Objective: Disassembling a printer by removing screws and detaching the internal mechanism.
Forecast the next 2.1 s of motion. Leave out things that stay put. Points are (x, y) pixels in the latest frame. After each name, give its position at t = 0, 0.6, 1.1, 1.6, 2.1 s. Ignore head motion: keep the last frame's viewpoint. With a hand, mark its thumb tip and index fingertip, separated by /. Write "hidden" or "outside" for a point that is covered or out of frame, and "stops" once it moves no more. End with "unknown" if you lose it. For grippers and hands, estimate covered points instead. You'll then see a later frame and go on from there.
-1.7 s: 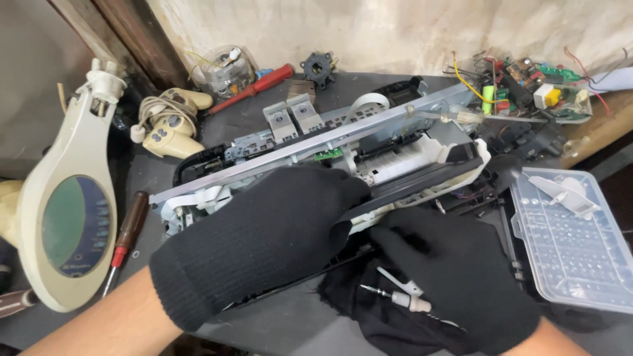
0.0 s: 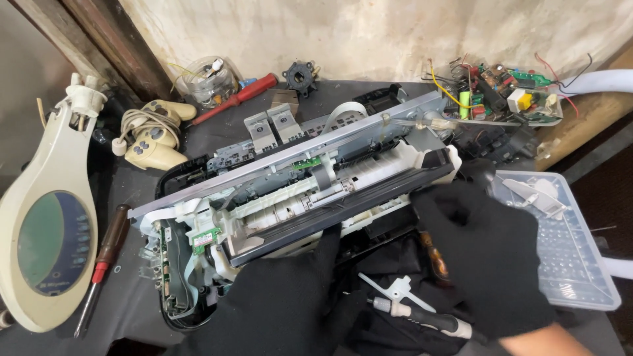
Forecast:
amber-handled screwdriver: (433, 255) (394, 238) (364, 225) (367, 224) (371, 223)
right hand: (417, 202)/(420, 202) (358, 243)/(365, 240) (355, 232)/(366, 235) (350, 234)/(365, 235) (349, 234)/(370, 241)

